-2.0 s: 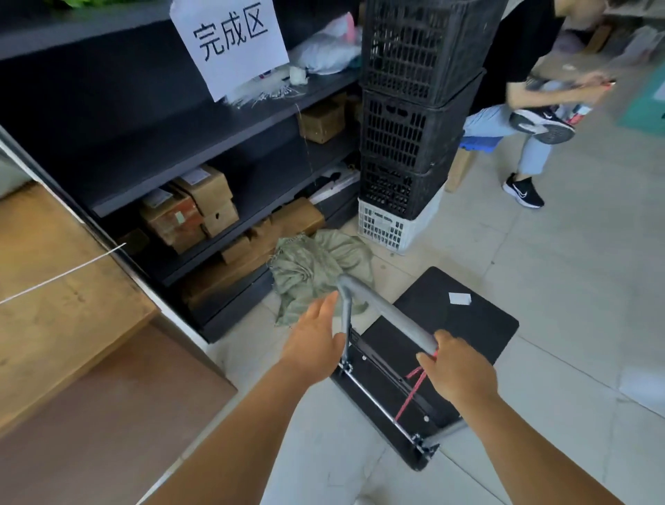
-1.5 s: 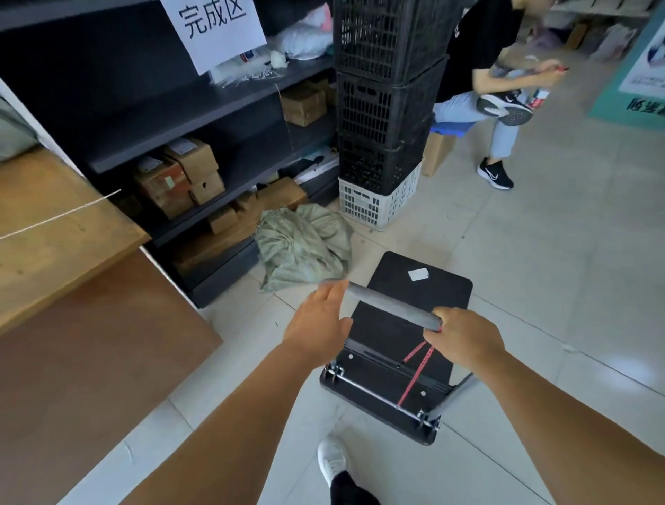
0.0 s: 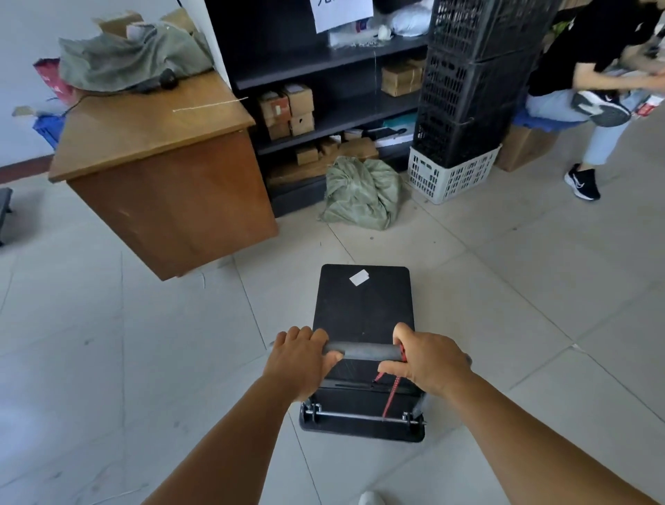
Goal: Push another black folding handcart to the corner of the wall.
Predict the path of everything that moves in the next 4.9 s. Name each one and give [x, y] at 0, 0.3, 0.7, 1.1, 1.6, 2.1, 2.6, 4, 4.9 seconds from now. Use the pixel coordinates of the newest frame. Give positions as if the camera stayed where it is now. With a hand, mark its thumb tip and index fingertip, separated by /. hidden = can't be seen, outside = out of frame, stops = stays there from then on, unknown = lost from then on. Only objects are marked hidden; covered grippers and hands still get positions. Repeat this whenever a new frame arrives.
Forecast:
black solid-deck folding handcart with white sticker: [364, 342] [304, 400] [222, 473] [170, 476] [140, 397] [82, 359] [12, 317] outside outside
left hand: [337, 348]/[325, 343] [276, 411]/[268, 399] [184, 496]/[180, 477] [128, 499]/[128, 480] [103, 419]/[100, 413] [42, 372]/[43, 372] outside outside outside
right hand: [377, 360]/[400, 345] [320, 418]/[341, 391] [254, 473]/[279, 446] [204, 453]/[226, 425] [167, 376]/[184, 355] [105, 333]/[120, 317] [45, 288]/[62, 280] outside outside

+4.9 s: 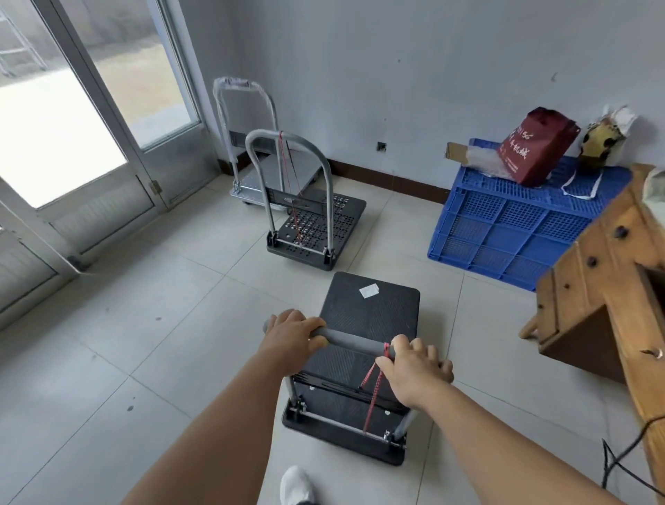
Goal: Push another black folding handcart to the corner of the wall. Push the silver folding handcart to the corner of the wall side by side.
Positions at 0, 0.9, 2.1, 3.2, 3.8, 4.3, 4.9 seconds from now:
black solid-deck folding handcart with white sticker: [359, 356] [366, 210] [393, 213] stops
left hand: [325, 331]/[325, 321] [354, 194]/[353, 194] [336, 127]/[338, 113] [202, 87]/[199, 76] [206, 76]/[203, 69] [212, 74]/[214, 67] [227, 82]/[232, 77]
right hand: [380, 352]/[393, 350] [388, 206]/[396, 211] [367, 130]/[380, 122] [218, 84]/[230, 79] [233, 74]/[245, 73] [237, 76]/[251, 71] [244, 84]/[255, 87]

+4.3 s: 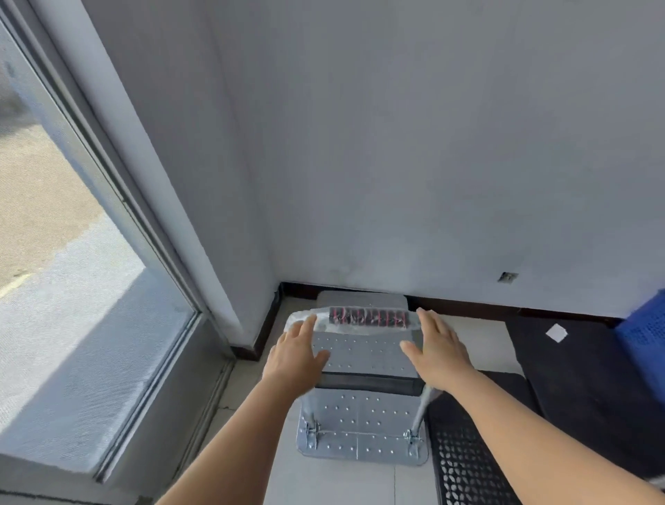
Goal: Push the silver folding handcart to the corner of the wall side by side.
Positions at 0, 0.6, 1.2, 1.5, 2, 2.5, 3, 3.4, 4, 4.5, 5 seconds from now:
silver folding handcart with plastic-wrapped handle: [364, 375] [363, 373] [357, 373] [347, 378] [313, 380] [293, 380] [298, 368] [300, 358] stops
left hand: [326, 346]/[312, 310] [341, 325]/[335, 297] [326, 339]/[321, 326] [295, 348]/[293, 336] [238, 353]/[239, 338] [207, 332]/[213, 318] [222, 300]/[226, 289] [230, 283]/[235, 274] [239, 303]/[223, 278] [307, 365]/[283, 325] outside/[411, 451]
right hand: [402, 337]/[420, 304] [389, 326]/[401, 313] [368, 340]/[377, 331] [338, 352]/[349, 343] [279, 353]/[292, 343] [248, 333]/[262, 325] [258, 300]/[272, 294] [267, 285]/[279, 284] [266, 300]/[282, 275] [344, 348]/[363, 319] outside/[529, 464]

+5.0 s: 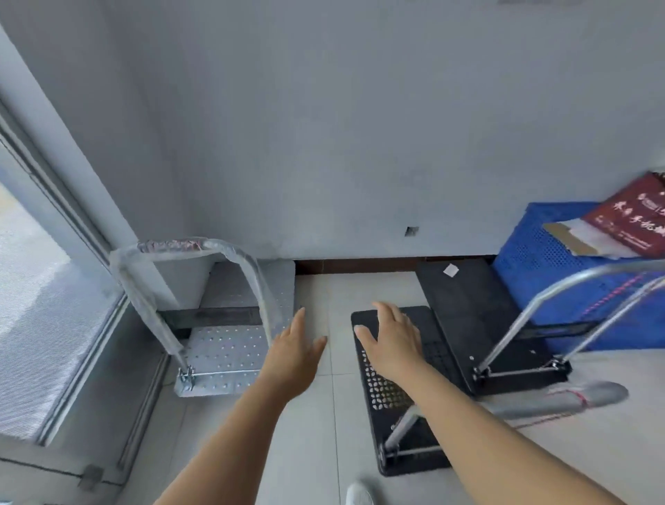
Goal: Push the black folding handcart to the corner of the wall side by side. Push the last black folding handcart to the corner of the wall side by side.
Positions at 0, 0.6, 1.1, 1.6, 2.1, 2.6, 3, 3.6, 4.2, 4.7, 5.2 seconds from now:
black perforated-deck folding handcart: [405, 387] [405, 387] [416, 381] [390, 375] [358, 355] [347, 335] [336, 319] [334, 315] stops
left hand: [322, 333]/[302, 307] [497, 389]/[469, 349] [539, 407]/[518, 398] [466, 388]/[457, 376] [387, 345]/[383, 337] [357, 296]/[355, 292] [333, 265]/[329, 262] [331, 250]/[326, 245] [389, 285]/[366, 255] [504, 320]/[480, 282] [650, 332]/[619, 293]
right hand: [359, 321]/[374, 298] [542, 370]/[553, 342] [594, 406]/[581, 376] [520, 389]/[519, 374] [437, 346]/[442, 336] [402, 297]/[408, 292] [373, 265]/[379, 261] [369, 250]/[375, 247] [417, 274]/[424, 249] [538, 308]/[544, 282] outside

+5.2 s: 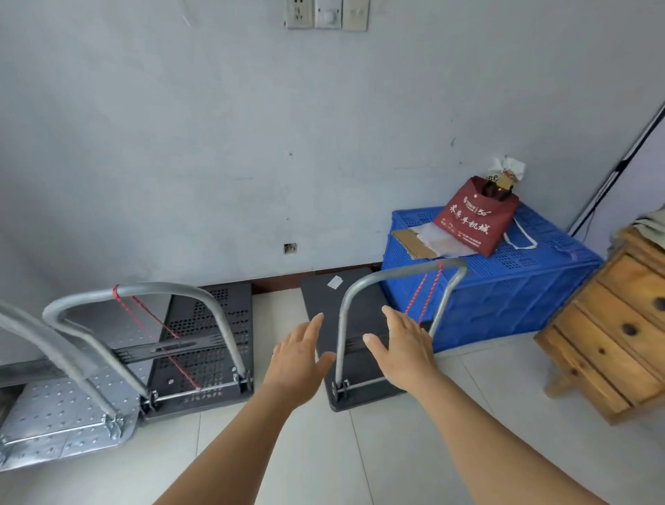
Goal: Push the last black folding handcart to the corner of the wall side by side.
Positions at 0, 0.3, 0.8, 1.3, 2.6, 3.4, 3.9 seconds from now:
black solid-deck folding handcart with white sticker: [359, 331] [359, 331] [359, 331] [399, 284] [327, 277] [294, 270] [289, 278]
left hand: [333, 346]/[319, 308] [391, 337]/[373, 303] [405, 286]/[390, 260] [395, 277]/[386, 266] [304, 276]/[304, 278] [267, 269]/[268, 273] [268, 269]/[268, 271]
right hand: [366, 329]/[384, 301] [439, 321]/[450, 299] [454, 274]/[466, 259] [431, 265]/[443, 240] [346, 267]/[347, 265] [312, 260]/[313, 259] [313, 262]/[314, 261]

